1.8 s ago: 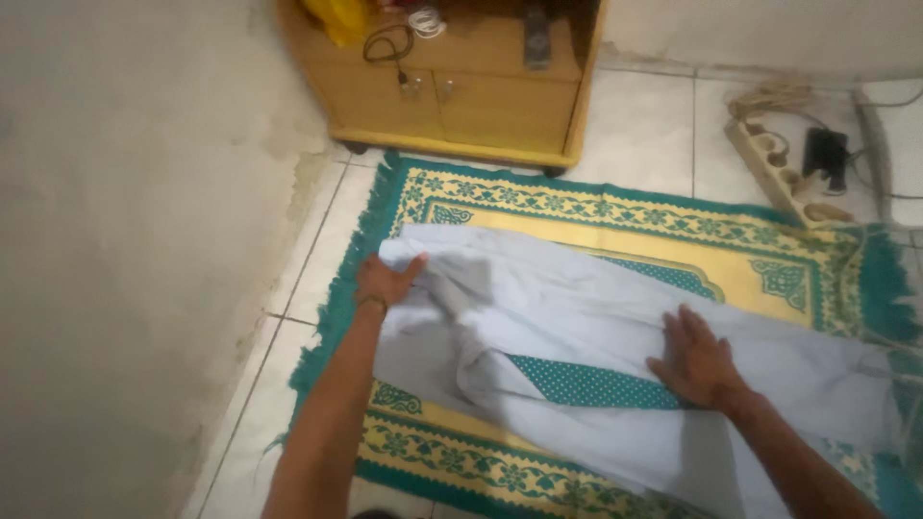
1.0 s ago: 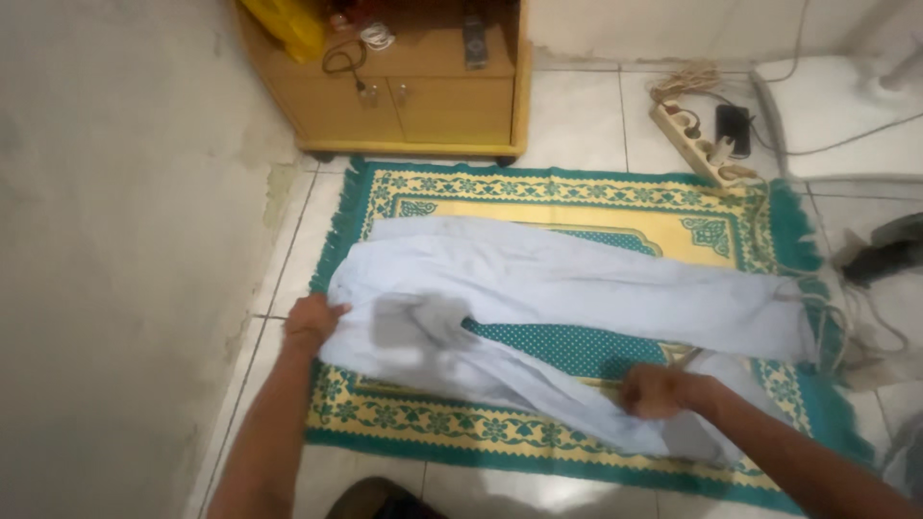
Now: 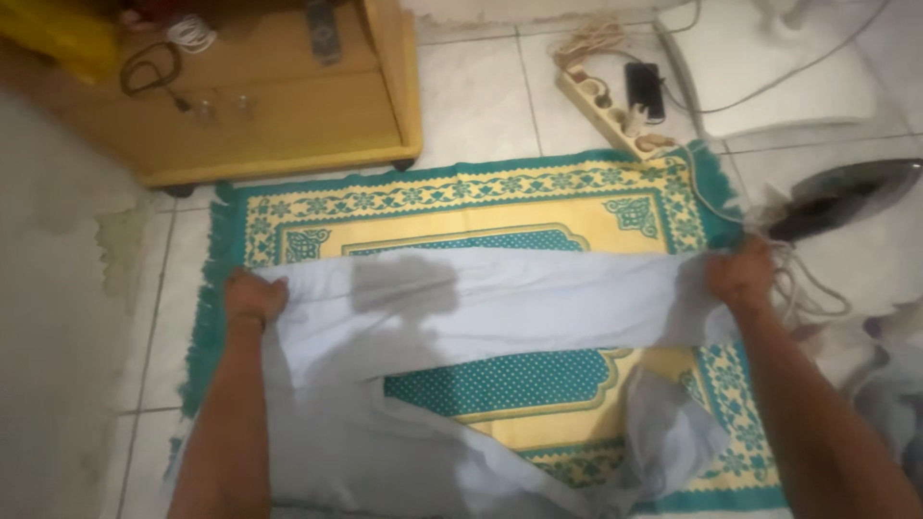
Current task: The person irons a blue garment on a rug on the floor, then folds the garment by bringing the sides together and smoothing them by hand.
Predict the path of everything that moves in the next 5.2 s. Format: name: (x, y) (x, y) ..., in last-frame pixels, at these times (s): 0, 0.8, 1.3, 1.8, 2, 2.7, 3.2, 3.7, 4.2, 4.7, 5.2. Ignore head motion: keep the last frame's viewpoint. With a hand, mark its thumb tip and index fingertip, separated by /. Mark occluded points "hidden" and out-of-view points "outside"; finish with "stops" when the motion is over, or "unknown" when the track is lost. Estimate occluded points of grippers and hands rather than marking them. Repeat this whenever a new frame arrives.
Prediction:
light blue trousers: (440, 324) (445, 323) (433, 293) (433, 284) (438, 288) (423, 296) stops
clear spray bottle with purple tip: (851, 329) (851, 329) (851, 329) (851, 329) (851, 329) (851, 329) (851, 329) (851, 329) (851, 329) (886, 351) (618, 423)
left hand: (284, 277)/(247, 279) (246, 257)/(233, 246) (388, 337)/(378, 321) (395, 358)/(399, 338) (398, 365)/(396, 350) (503, 317)/(498, 283) (435, 293)/(397, 270) (484, 299)/(437, 272) (585, 353)/(551, 314) (532, 332)/(491, 293) (412, 352)/(393, 338)
right hand: (710, 251)/(731, 248) (723, 234)/(731, 253) (713, 273)/(716, 277) (723, 291)/(730, 282) (734, 287)/(742, 281) (513, 317)/(510, 282) (654, 257)/(692, 222) (692, 311)/(709, 284) (807, 299)/(906, 345) (858, 323)/(894, 305) (554, 356)/(543, 333)

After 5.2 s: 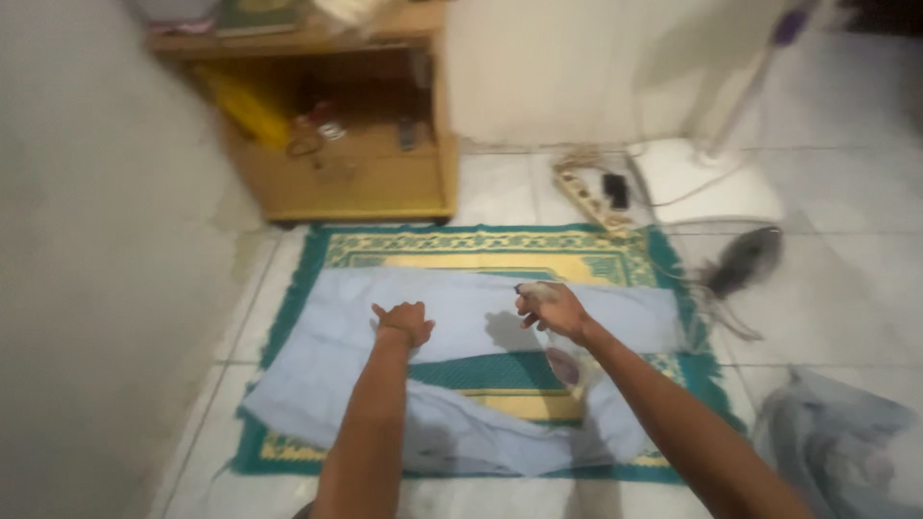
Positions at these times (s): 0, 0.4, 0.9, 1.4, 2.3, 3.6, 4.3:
dark electric iron: (744, 262) (744, 262) (744, 262) (744, 262) (744, 262) (758, 212) (573, 334)
clear spray bottle with purple tip: (558, 343) (491, 333) (590, 338) (710, 338) (761, 367) (760, 379) (760, 379)
left hand: (431, 324)/(419, 318) (378, 348)/(368, 345) (382, 347)/(372, 342) (469, 341)/(458, 329) (586, 366)/(586, 341) (566, 354)/(565, 332) (506, 361)/(507, 349)
right hand: (521, 301)/(517, 295) (439, 286)/(452, 306) (550, 289)/(554, 301) (709, 304)/(716, 307) (709, 361)/(732, 381) (773, 208)/(786, 204) (569, 328)/(570, 311)

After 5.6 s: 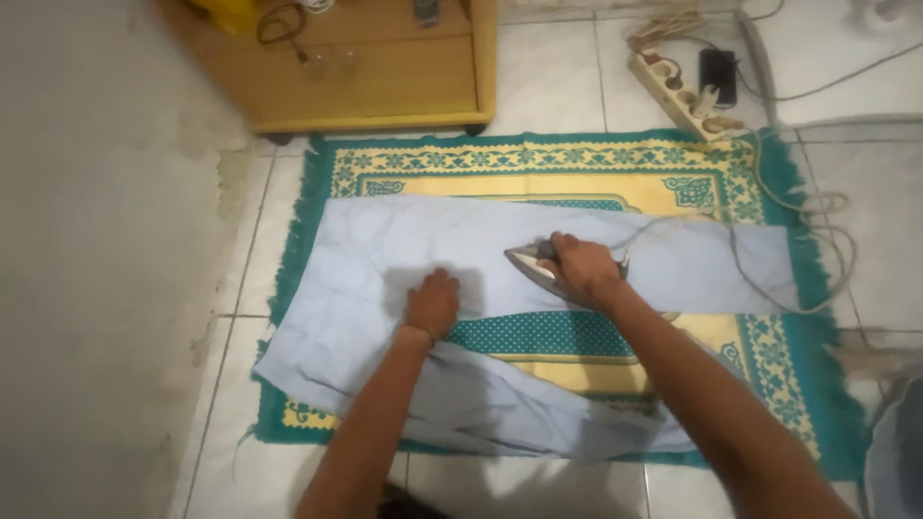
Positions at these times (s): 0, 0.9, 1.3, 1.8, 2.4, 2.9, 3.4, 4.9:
dark electric iron: (560, 270) (493, 284) (479, 289) (445, 281) (404, 265) (392, 258) (386, 238) (554, 262)
left hand: (453, 300)/(454, 291) (425, 333)/(426, 293) (424, 327)/(417, 318) (359, 274)/(318, 270) (331, 273)/(315, 259) (375, 305)/(316, 253) (380, 311)/(318, 253) (481, 302)/(467, 264)
right hand: (542, 262)/(555, 251) (483, 280)/(495, 266) (474, 292)/(477, 274) (431, 272)/(450, 259) (394, 263)/(405, 251) (385, 254)/(398, 242) (374, 228)/(389, 218) (533, 245)/(555, 238)

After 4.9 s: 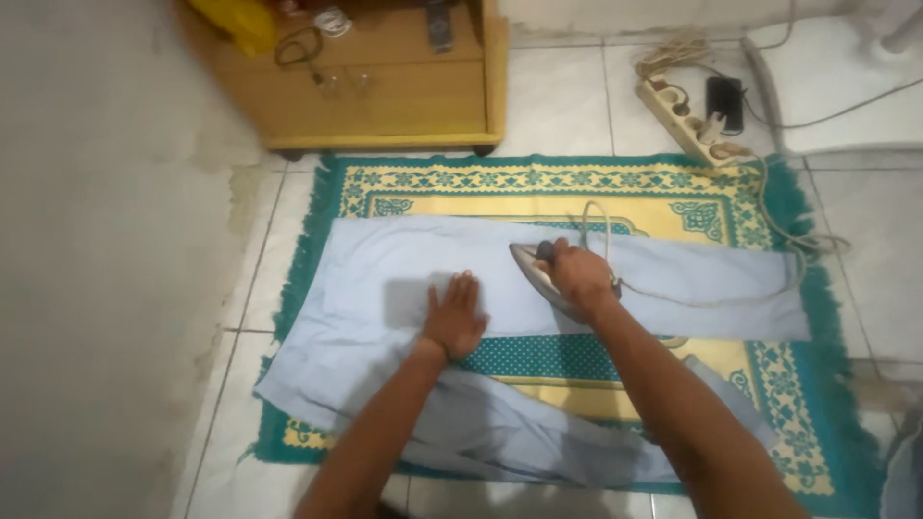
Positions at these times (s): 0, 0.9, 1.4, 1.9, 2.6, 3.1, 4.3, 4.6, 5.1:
dark electric iron: (558, 280) (679, 298) (730, 297) (753, 293) (790, 299) (837, 237) (882, 256) stops
left hand: (484, 317)/(472, 279) (532, 326)/(533, 277) (605, 328)/(584, 277) (606, 331)/(585, 281) (671, 340)/(672, 284) (667, 342)/(677, 280) (635, 321)/(628, 287) (504, 286)/(495, 280) (323, 338)/(296, 328)
right hand: (538, 262)/(560, 256) (687, 276)/(705, 272) (748, 272)/(773, 271) (771, 271)/(797, 260) (826, 266)/(840, 269) outside (886, 267)/(920, 296) (747, 272)/(771, 275) (538, 291)/(549, 266)

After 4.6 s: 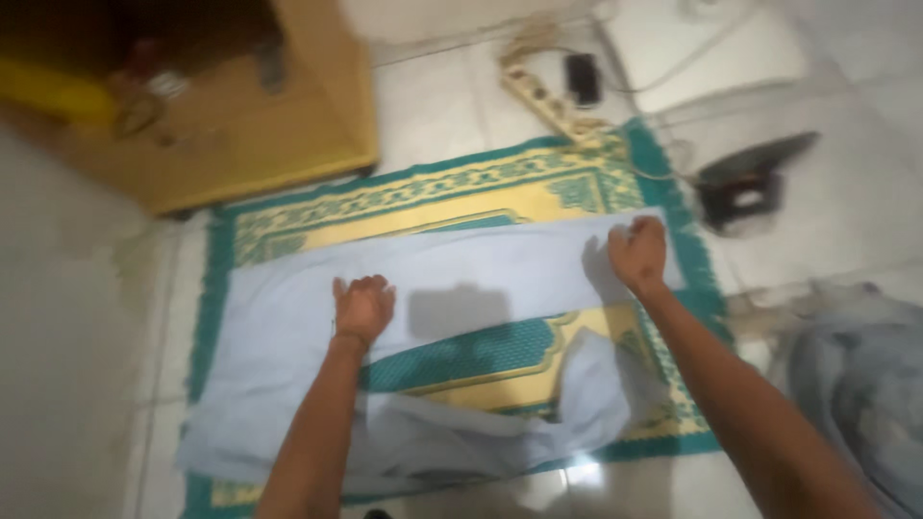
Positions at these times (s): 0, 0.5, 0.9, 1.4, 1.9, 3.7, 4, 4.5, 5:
light blue trousers: (397, 310) (386, 307) (385, 307) (389, 303) (416, 294) outside (466, 116) (454, 270) (414, 280)
left hand: (393, 291)/(386, 287) (229, 377)/(201, 374) (219, 380)/(194, 382) (217, 357)/(223, 356) (262, 310)/(262, 336) unknown
right hand: (617, 231)/(639, 230) (423, 289)/(434, 263) (329, 315)/(338, 300) (241, 340)/(253, 338) (256, 320)/(282, 334) outside outside (323, 192)/(338, 187) (506, 215)/(513, 213)

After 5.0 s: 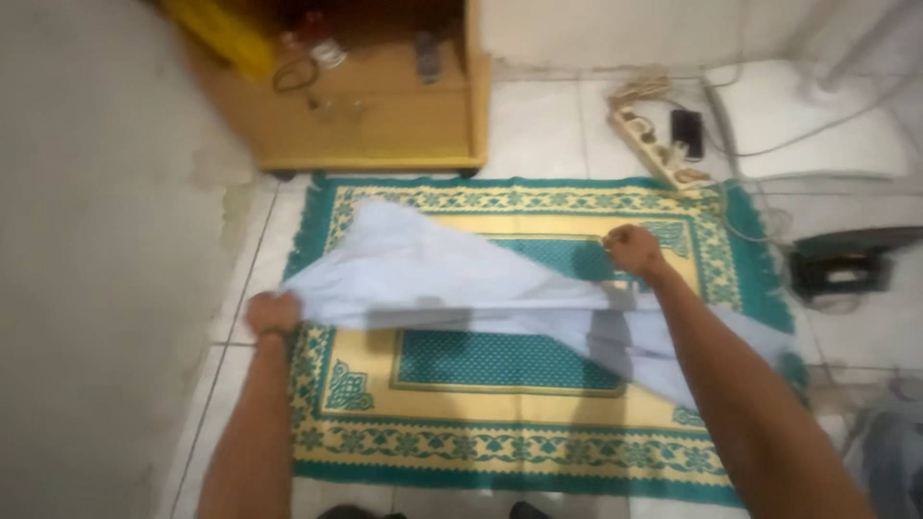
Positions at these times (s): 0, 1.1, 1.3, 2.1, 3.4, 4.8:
light blue trousers: (483, 288) (497, 310) (481, 303) (478, 294) stops
left hand: (293, 294)/(280, 303) (347, 310)/(346, 308) (341, 343)/(341, 333) (335, 336)/(318, 321) (308, 303)/(288, 319) (300, 310)/(287, 316)
right hand: (603, 239)/(608, 239) (657, 329)/(662, 323) (637, 273)/(644, 270) (684, 305)/(698, 305) (693, 304)/(704, 299) (739, 294)/(745, 309)

